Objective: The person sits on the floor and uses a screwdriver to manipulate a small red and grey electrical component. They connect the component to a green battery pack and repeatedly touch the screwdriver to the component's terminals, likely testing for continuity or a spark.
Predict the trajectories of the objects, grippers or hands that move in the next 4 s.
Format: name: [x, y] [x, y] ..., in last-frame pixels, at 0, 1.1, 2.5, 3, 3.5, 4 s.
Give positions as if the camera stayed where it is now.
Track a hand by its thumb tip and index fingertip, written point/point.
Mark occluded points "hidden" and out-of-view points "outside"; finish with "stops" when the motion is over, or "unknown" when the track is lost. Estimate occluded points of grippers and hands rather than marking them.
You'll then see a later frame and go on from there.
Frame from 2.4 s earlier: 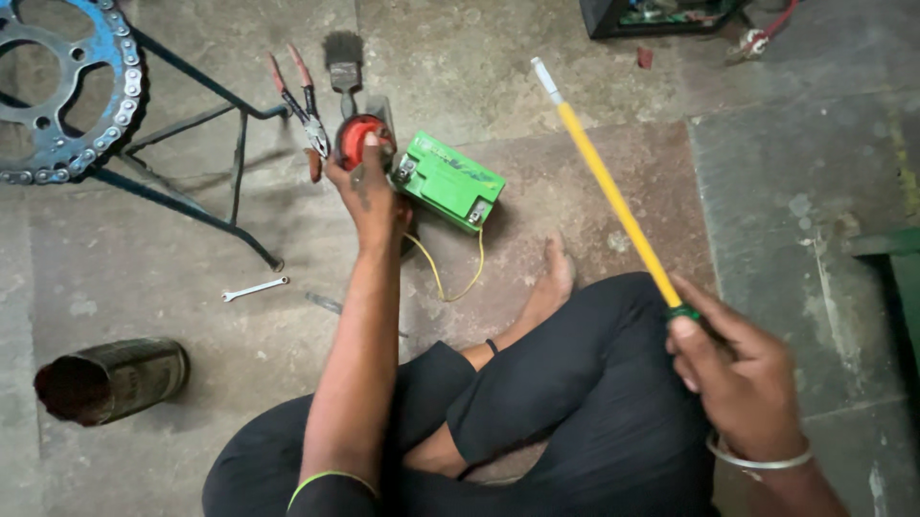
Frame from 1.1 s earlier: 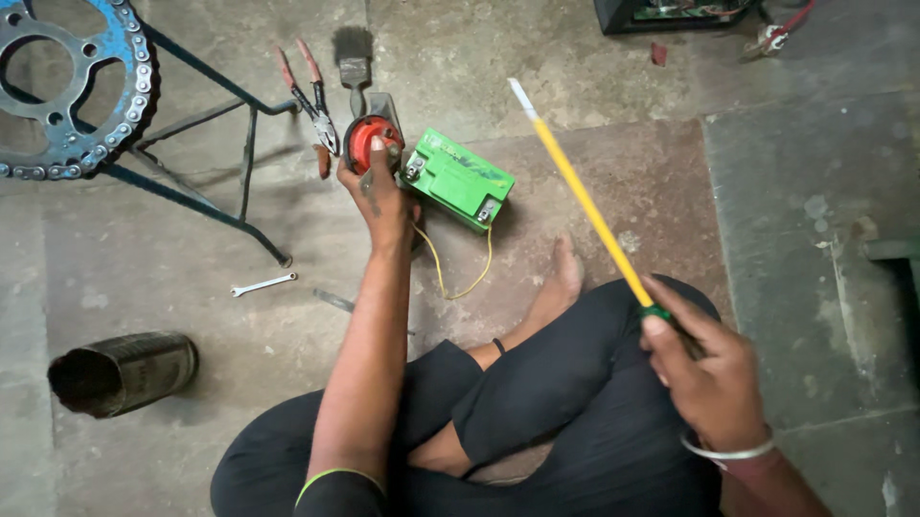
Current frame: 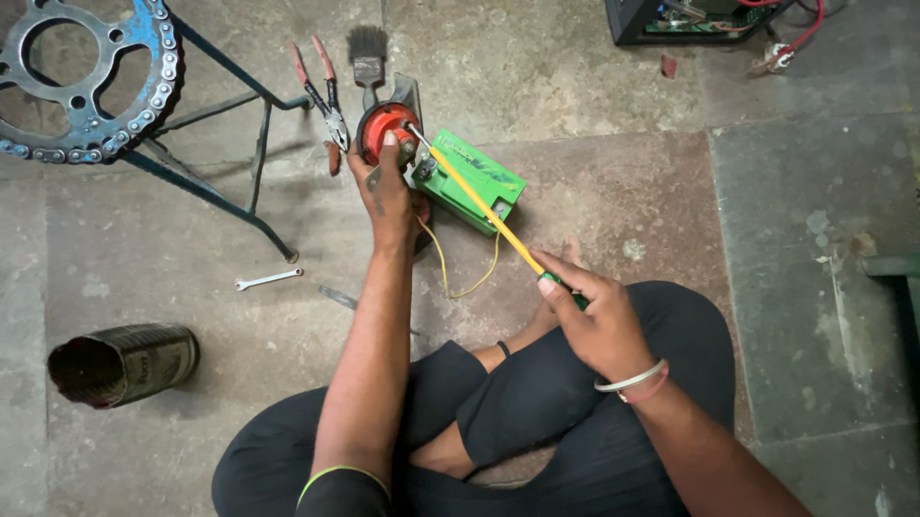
yellow screwdriver with green handle: [502, 227] [516, 211] [647, 224] [646, 221] stops
left hand: [387, 136]/[370, 126] [398, 139]/[373, 119] [396, 141]/[374, 144] stops
right hand: [543, 286]/[534, 250] [581, 271]/[559, 240] [684, 327]/[686, 289] [684, 324]/[688, 284] [681, 321]/[686, 282] [679, 318]/[683, 279]

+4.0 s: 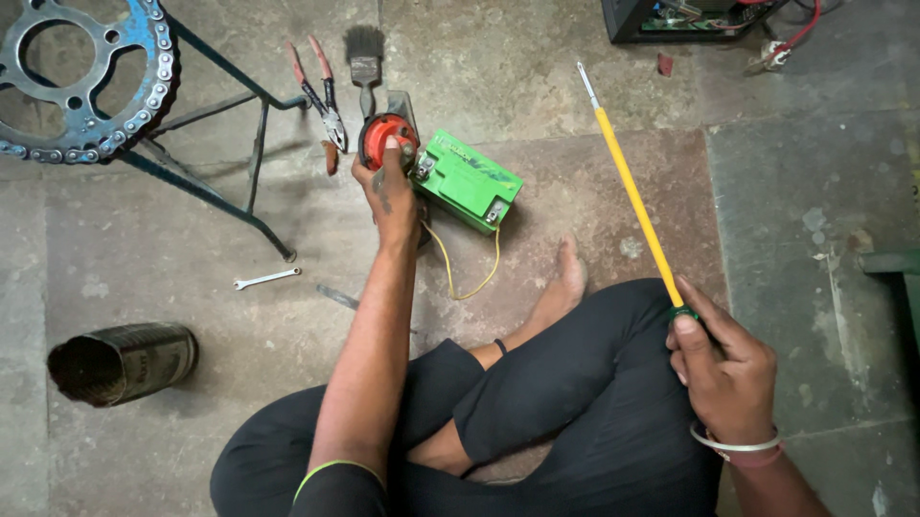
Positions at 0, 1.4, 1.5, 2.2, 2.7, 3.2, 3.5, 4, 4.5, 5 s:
yellow screwdriver with green handle: [643, 217] [521, 235] [512, 230] [517, 230] [523, 230] [518, 229] [580, 229] [629, 230] [630, 228] [676, 207]
red and black horn: [387, 138] [396, 125] [397, 124] [397, 123] [400, 124] [397, 125] [382, 139] [386, 141] stops
yellow wire with clamp: [450, 284] [450, 284] [450, 284] [450, 284] [450, 284] [450, 284] [450, 284] [450, 284] [450, 284] [457, 264]
left hand: [391, 142]/[373, 147] [393, 134]/[377, 126] [394, 133]/[379, 123] [397, 135]/[378, 120] [405, 137]/[380, 118] [399, 138]/[378, 121] [387, 140]/[365, 142] [388, 143]/[368, 146] [388, 145]/[369, 146] [346, 157]/[379, 148]
right hand: [678, 318]/[682, 278] [575, 309]/[571, 271] [562, 301]/[557, 264] [579, 287]/[557, 262] [585, 285]/[562, 258] [574, 289]/[556, 253] [633, 301]/[620, 263] [676, 321]/[664, 282] [676, 318]/[663, 280] [693, 262]/[700, 243]

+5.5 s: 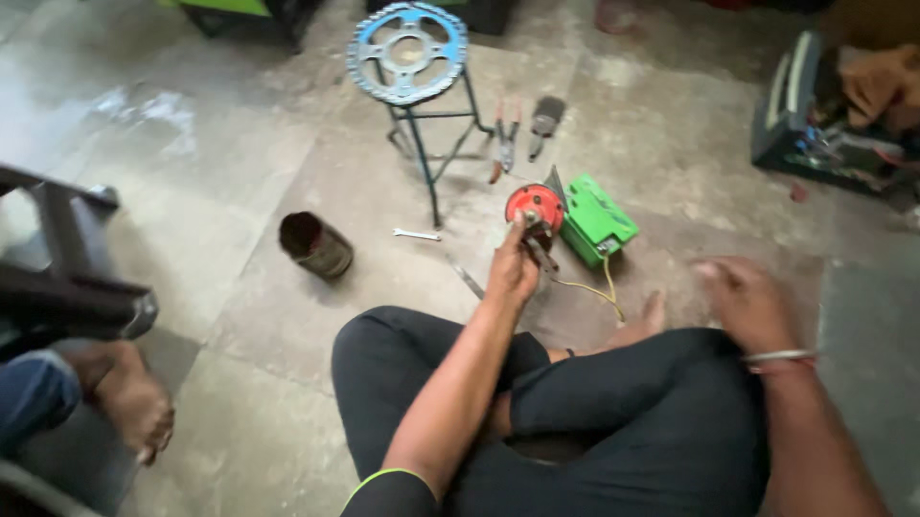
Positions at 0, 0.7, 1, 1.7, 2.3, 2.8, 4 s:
yellow screwdriver with green handle: [769, 318] [723, 300] [723, 300] [723, 300] hidden hidden hidden
red and black horn: [535, 208] [481, 223] [374, 243] [618, 191] [680, 233] [667, 237] [671, 247]
yellow wire with clamp: [579, 286] [540, 293] [562, 338] [583, 319] stops
left hand: [517, 215]/[531, 216] [461, 234]/[477, 217] [371, 259]/[355, 239] [570, 282]/[549, 230] [477, 220]/[493, 250] [490, 222]/[503, 221] [494, 229]/[510, 243]
right hand: [696, 280]/[692, 273] [535, 315]/[552, 299] [549, 334]/[546, 314] [621, 199]/[604, 193] [650, 239]/[693, 244] [640, 243]/[680, 245] [652, 242]/[680, 254]

